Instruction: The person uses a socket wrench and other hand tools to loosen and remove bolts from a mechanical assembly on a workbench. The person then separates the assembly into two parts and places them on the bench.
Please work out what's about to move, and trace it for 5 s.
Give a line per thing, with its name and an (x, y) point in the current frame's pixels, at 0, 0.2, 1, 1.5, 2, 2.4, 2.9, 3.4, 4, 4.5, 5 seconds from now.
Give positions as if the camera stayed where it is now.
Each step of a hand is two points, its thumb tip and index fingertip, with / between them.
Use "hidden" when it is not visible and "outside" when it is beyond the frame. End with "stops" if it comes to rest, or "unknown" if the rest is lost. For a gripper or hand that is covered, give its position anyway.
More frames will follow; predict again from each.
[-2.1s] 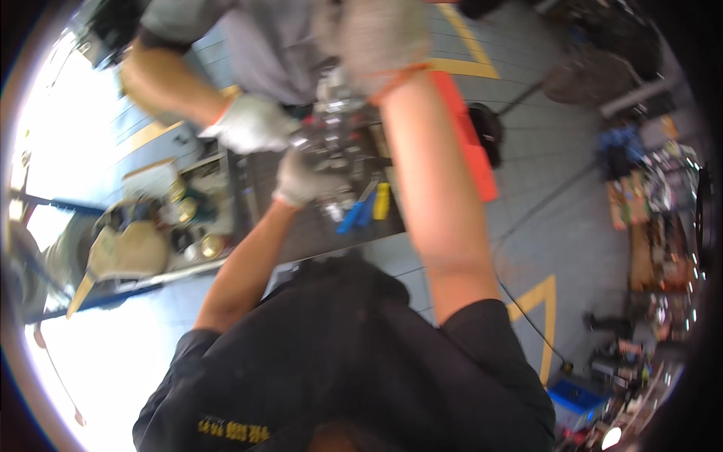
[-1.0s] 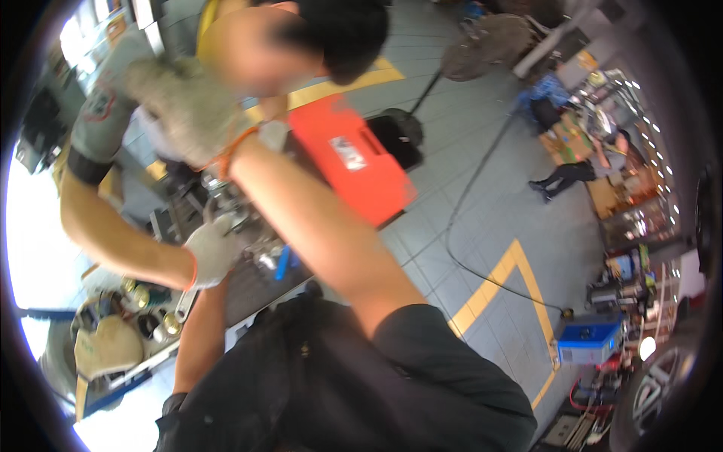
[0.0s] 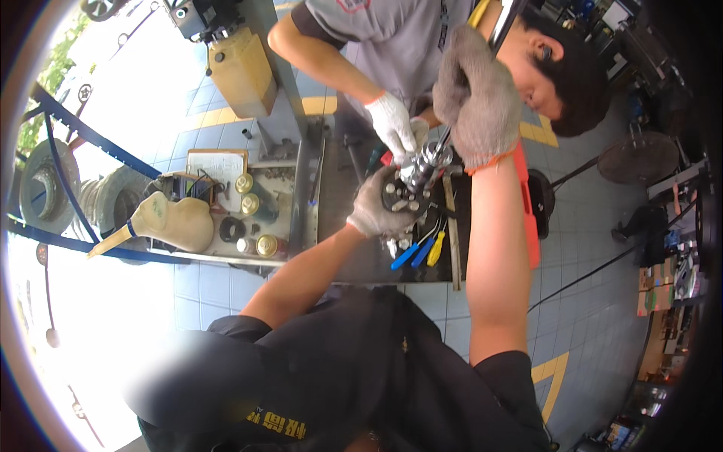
chrome slide hammer puller: (444, 140) (445, 136) (445, 132) (447, 131) (446, 133) (445, 133) (452, 132) (441, 147) (431, 142) (431, 138) (422, 146)
left hand: (414, 213)/(392, 168) (412, 215)/(391, 168) (415, 219)/(397, 170) (419, 217)/(399, 171) (418, 217)/(399, 171) (419, 216)/(399, 169) (417, 214)/(395, 165) (421, 215)/(401, 164) (405, 198)/(408, 172) (416, 209)/(419, 198) (419, 213)/(406, 183)
right hand: (454, 33)/(450, 63) (453, 38)/(453, 77) outside outside outside outside outside outside/(500, 4) outside/(489, 6) outside outside

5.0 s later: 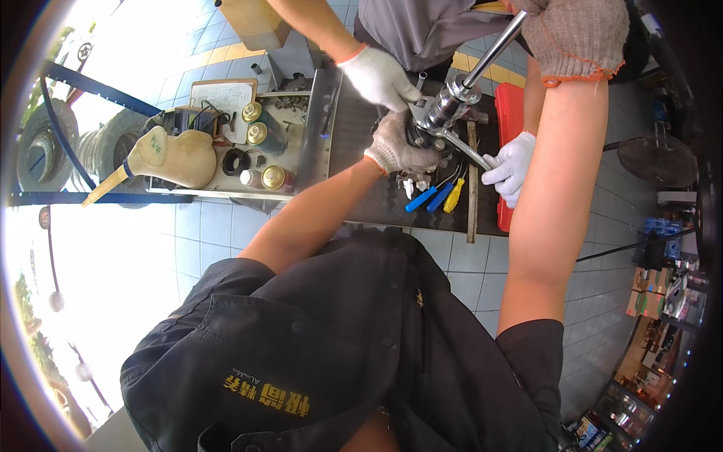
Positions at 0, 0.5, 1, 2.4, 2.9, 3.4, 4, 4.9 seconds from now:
chrome slide hammer puller: (482, 66) (495, 72) (505, 77) (494, 72) stops
left hand: (442, 155)/(430, 122) (440, 155)/(421, 102) (440, 155)/(422, 102) (440, 153)/(418, 102) (441, 155)/(419, 103) (441, 154)/(418, 104) (444, 157)/(438, 122) (441, 160)/(443, 136)

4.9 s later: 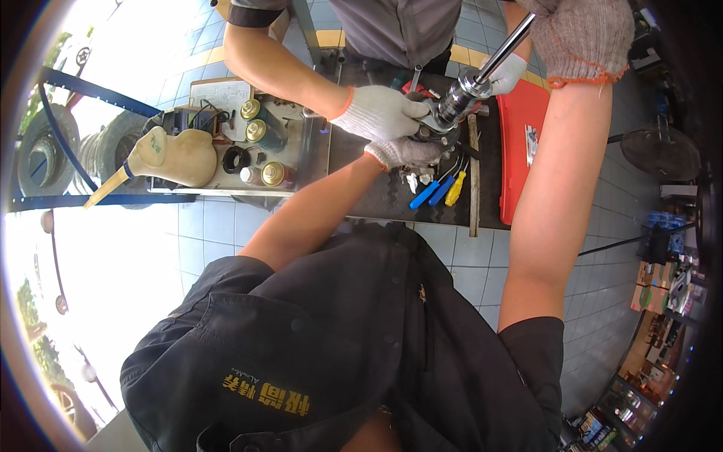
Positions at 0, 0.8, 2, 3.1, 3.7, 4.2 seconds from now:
left hand: (442, 153)/(444, 129) (441, 146)/(418, 94) (440, 150)/(417, 93) (444, 148)/(415, 97) (440, 152)/(414, 95) (414, 124)/(415, 96)

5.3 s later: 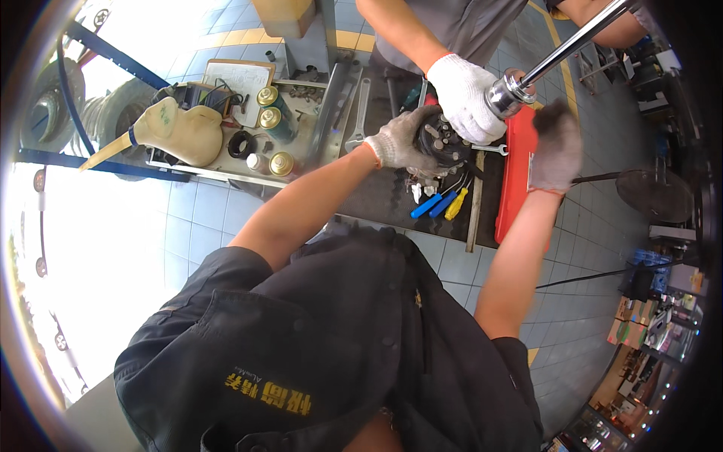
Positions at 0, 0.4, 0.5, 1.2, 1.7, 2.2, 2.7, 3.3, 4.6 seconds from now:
left hand: (433, 164)/(432, 109) (442, 169)/(435, 105) (439, 169)/(435, 109) (446, 165)/(444, 113) (439, 154)/(443, 109) (439, 153)/(442, 107) (439, 153)/(442, 107) (442, 152)/(443, 106) (445, 151)/(445, 106)
right hand: (560, 113)/(547, 94) (434, 161)/(474, 121) (429, 162)/(472, 119) (425, 162)/(472, 129) (426, 156)/(478, 128) (427, 158)/(477, 125) (427, 156)/(478, 124) (429, 155)/(475, 123) (433, 153)/(477, 124)

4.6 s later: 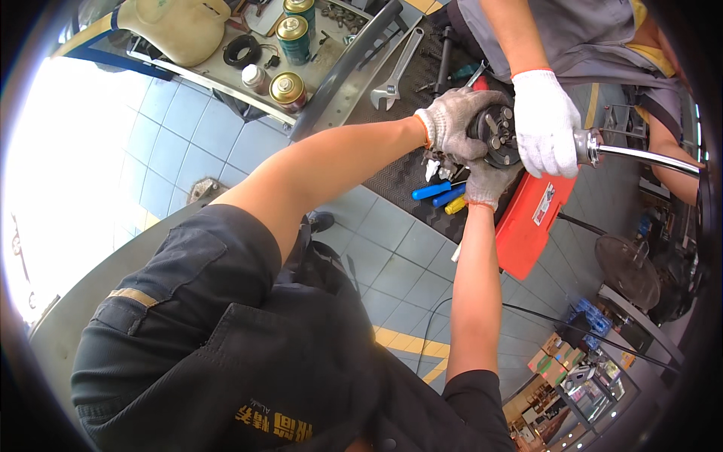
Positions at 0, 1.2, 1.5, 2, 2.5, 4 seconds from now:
compressor assembly with black pulley: (497, 137) (502, 137) (492, 132) (499, 137) (502, 137) (510, 143)
right hand: (466, 142)/(520, 133) (468, 139)/(527, 138) (467, 143)/(505, 127) (466, 141)/(527, 136) (469, 141)/(529, 136) (489, 143)/(525, 132)

